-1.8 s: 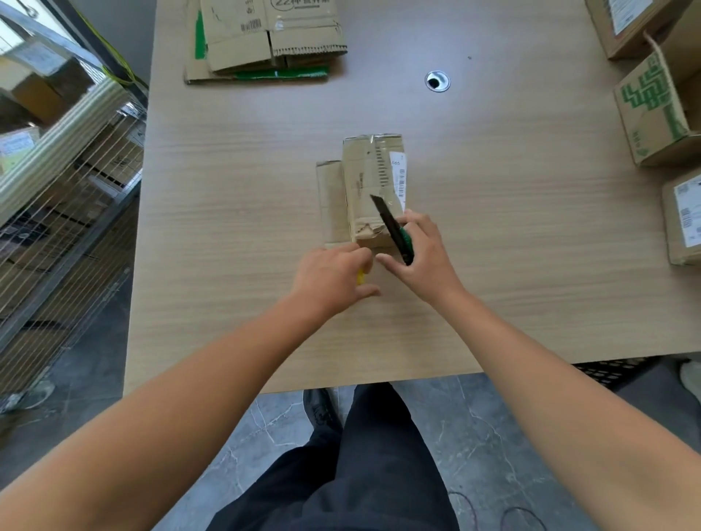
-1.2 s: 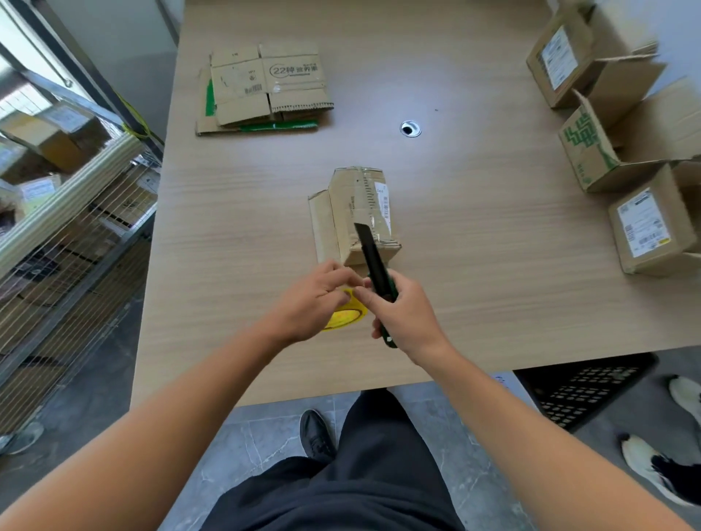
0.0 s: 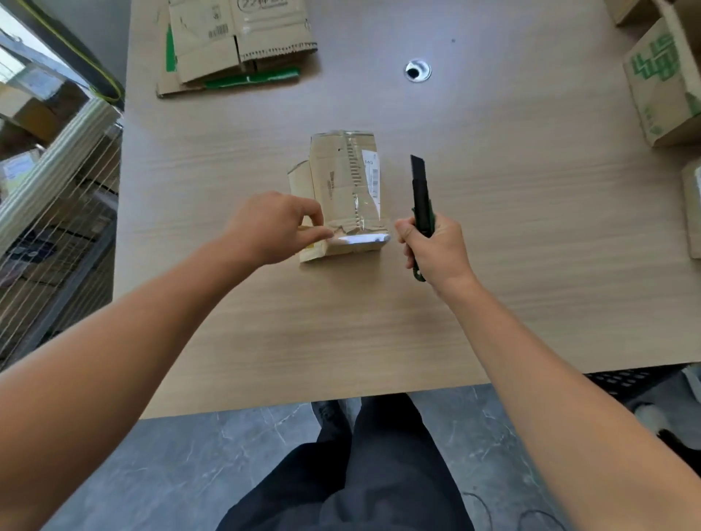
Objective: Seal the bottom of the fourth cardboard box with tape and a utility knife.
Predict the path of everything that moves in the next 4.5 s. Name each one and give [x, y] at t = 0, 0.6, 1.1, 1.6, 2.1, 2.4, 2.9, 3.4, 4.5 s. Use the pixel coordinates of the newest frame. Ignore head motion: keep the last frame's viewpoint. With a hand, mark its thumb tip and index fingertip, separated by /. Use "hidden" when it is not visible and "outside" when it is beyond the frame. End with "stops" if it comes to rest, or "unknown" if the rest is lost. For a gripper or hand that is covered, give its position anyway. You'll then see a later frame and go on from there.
small cardboard box with white barcode label: [344, 194] [334, 187] [336, 186] [327, 187] [337, 193] [335, 193] [335, 193] [335, 194] [349, 182]
yellow tape roll: hidden [302, 234] [305, 234] [310, 232] [267, 282] [264, 260] [260, 223] [272, 209] [295, 191]
green and black utility knife: [422, 214] [398, 223] [393, 216] [354, 193] [346, 257] [339, 271] [339, 271] [347, 302] [371, 207]
left hand: [334, 227]/[317, 226] [331, 240]/[307, 230] [331, 239]/[311, 229] [337, 234]/[317, 226] [294, 252]/[291, 248] [293, 242]/[288, 245] [274, 217]/[261, 217] [292, 206]/[274, 203] [324, 230]/[313, 204]
right hand: [398, 223]/[406, 230] [380, 216]/[380, 213] [370, 225]/[381, 221] [350, 204]/[357, 213] [339, 251]/[348, 250] [330, 263]/[340, 288] [331, 263]/[340, 286] [337, 301]/[357, 315] [341, 221]/[362, 211]

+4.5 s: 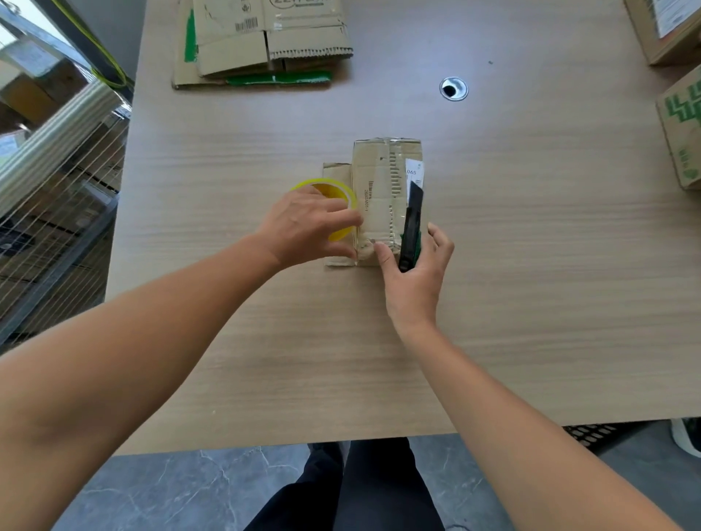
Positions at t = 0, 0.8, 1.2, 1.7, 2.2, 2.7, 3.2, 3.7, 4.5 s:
small cardboard box with white barcode label: [382, 199] [351, 216] [348, 260] [365, 249] [342, 232] [336, 226] stops
yellow tape roll: [328, 206] [294, 223] [264, 210] [276, 254] [277, 333] [312, 469] outside [224, 361] [279, 265]
green and black utility knife: [411, 230] [403, 222] [399, 250] [381, 296] [384, 258] [374, 417] [574, 440] [420, 302] [393, 262]
left hand: [356, 250]/[346, 221] [318, 230]/[304, 217] [290, 225]/[276, 206] [303, 268]/[284, 255] [290, 305]/[289, 312] [307, 439]/[343, 429] outside/[378, 486] [267, 325]/[262, 336] [302, 271]/[298, 256]
right hand: [377, 242]/[399, 233] [382, 263]/[407, 215] [399, 288]/[394, 267] [344, 309]/[367, 313] [369, 288]/[377, 291] [343, 431]/[354, 443] [503, 449]/[520, 469] [398, 306]/[400, 316] [377, 261]/[379, 256]

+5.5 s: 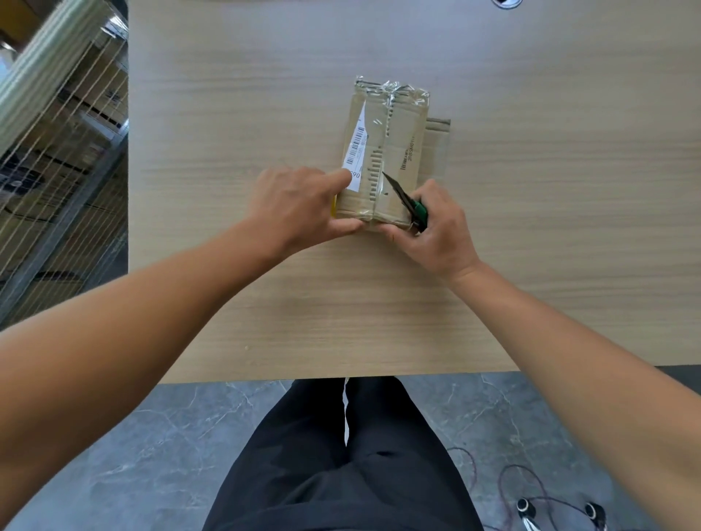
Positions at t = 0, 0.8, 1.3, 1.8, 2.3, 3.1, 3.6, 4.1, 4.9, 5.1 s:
small cardboard box with white barcode label: [386, 153] [401, 170] [412, 170] [412, 171] [408, 169] [400, 169] [400, 169] [408, 159] [433, 248] [428, 263]
yellow tape roll: [333, 205] [348, 241] [336, 263] [336, 235] [235, 252] [191, 261] [200, 272] stops
green and black utility knife: [410, 205] [432, 218] [416, 264] [402, 284] [394, 287] [291, 265] stops
left hand: [365, 224]/[330, 194] [363, 251]/[371, 221] [367, 244]/[361, 237] [353, 237]/[347, 235] [311, 246]/[301, 243] [234, 288]/[231, 259] [378, 184]/[343, 160] [391, 165]/[363, 157] [411, 235]/[362, 198] [373, 255]/[359, 238]
right hand: [381, 225]/[412, 211] [417, 246]/[418, 248] [409, 258]/[411, 267] [392, 276]/[402, 287] [389, 287]/[400, 298] [283, 290]/[307, 263] [446, 192]/[458, 160] [444, 170]/[439, 151] [504, 216]/[478, 206] [480, 255]/[499, 225]

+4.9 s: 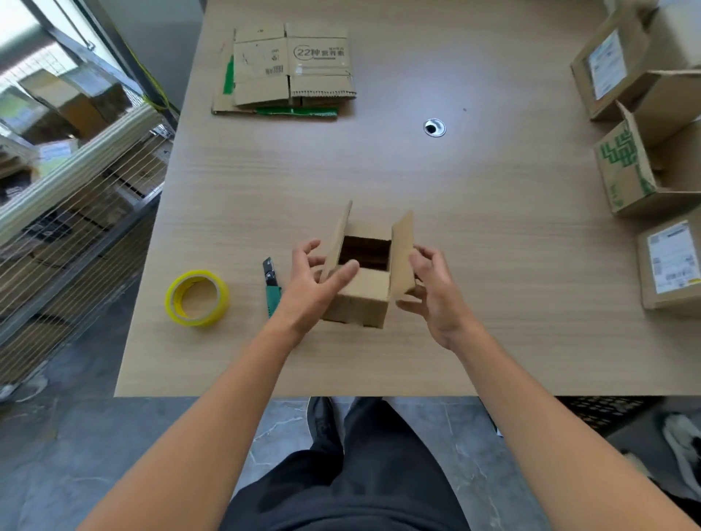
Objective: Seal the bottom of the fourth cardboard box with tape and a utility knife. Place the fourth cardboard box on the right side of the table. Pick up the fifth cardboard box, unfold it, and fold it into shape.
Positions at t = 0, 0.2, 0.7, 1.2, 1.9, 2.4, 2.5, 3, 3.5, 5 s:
small cardboard box with white barcode label: [366, 272] [367, 284] [365, 298] [371, 306] [435, 253] [542, 96] [554, 76] [576, 66] stops
cardboard box with printed 22 logo: [292, 66] [292, 66] [292, 66] [292, 66] [292, 66] [292, 66] [292, 66] [292, 66] [293, 77] [421, 232]
left hand: [350, 261]/[324, 242] [330, 282]/[321, 269] [330, 298]/[339, 281] [344, 367]/[335, 285] [421, 314]/[419, 253] [541, 137]/[528, 93] [552, 115]/[540, 75] [449, 81]/[431, 55] [274, 72]/[237, 72] [392, 220]/[406, 227]
right hand: [410, 251]/[403, 251] [405, 284]/[421, 266] [391, 309]/[377, 284] [384, 304]/[403, 259] [457, 232]/[463, 206] [660, 85]/[673, 62] [660, 74]/[672, 53] [499, 55]/[502, 38] [326, 66]/[336, 54] [486, 239]/[478, 216]

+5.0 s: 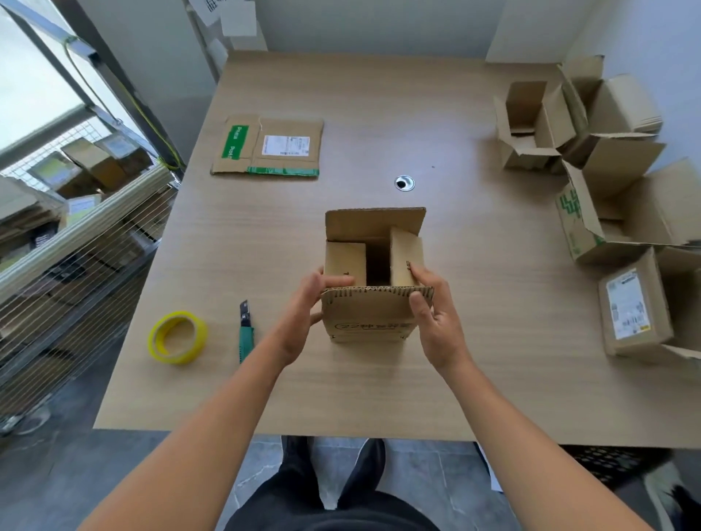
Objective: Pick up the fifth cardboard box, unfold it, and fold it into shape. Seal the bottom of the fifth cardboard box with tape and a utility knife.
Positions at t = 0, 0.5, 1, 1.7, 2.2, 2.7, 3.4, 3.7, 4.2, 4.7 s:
yellow tape roll: [177, 337] [177, 337] [177, 337] [177, 337] [177, 337] [177, 337] [273, 275] [308, 277] stops
cardboard box with printed 22 logo: [372, 279] [374, 284] [367, 306] [368, 322] [353, 319] [333, 309] [327, 314] [338, 311] stops
left hand: [325, 273]/[350, 277] [358, 290]/[337, 227] [340, 285]/[312, 262] [342, 311]/[343, 309] [327, 303]/[308, 283] [231, 327]/[218, 309] [281, 309]/[279, 300] [312, 308]/[311, 297] [312, 306]/[308, 299] [325, 297]/[305, 297]
right hand: [410, 289]/[411, 267] [401, 289]/[441, 246] [406, 292]/[407, 274] [402, 315]/[398, 300] [379, 321]/[396, 289] [330, 324]/[341, 286] [328, 321]/[341, 284] [342, 311]/[358, 276] [336, 294]/[338, 287] [382, 297]/[384, 301]

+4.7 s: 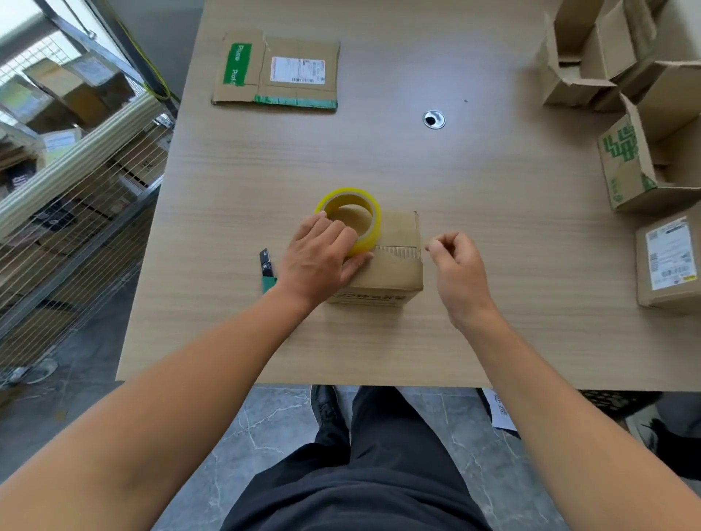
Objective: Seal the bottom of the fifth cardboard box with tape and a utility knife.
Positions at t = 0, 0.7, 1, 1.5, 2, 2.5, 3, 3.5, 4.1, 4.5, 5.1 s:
yellow tape roll: [348, 220] [352, 226] [353, 223] [359, 222] [296, 231] [272, 268] [290, 263] [302, 225] [308, 219] [308, 229] [288, 249]
green and black utility knife: [268, 276] [268, 276] [268, 276] [268, 276] [268, 276] [268, 276] [268, 276] [268, 276] [276, 290] [366, 250] [331, 223]
cardboard box with printed 22 logo: [378, 257] [378, 257] [378, 257] [374, 257] [360, 257] [354, 260] [359, 258] [367, 222] [367, 226] [367, 227] [356, 223]
left hand: [366, 244]/[341, 244] [366, 247]/[346, 248] [366, 246]/[346, 246] [369, 245]/[345, 238] [320, 220]/[291, 226] [299, 253]/[273, 255] [310, 253]/[317, 217] [321, 216]/[326, 183] [322, 217]/[331, 185] [325, 220]/[334, 187] [305, 229]/[307, 224]
right hand: [429, 243]/[433, 248] [424, 246]/[432, 250] [420, 245]/[423, 250] [413, 225]/[427, 214] [391, 223]/[420, 203] [369, 233]/[408, 197] [348, 257]/[357, 219] [360, 229]/[368, 185] [280, 310]/[290, 296] [348, 266]/[353, 270] [328, 231]/[340, 238]

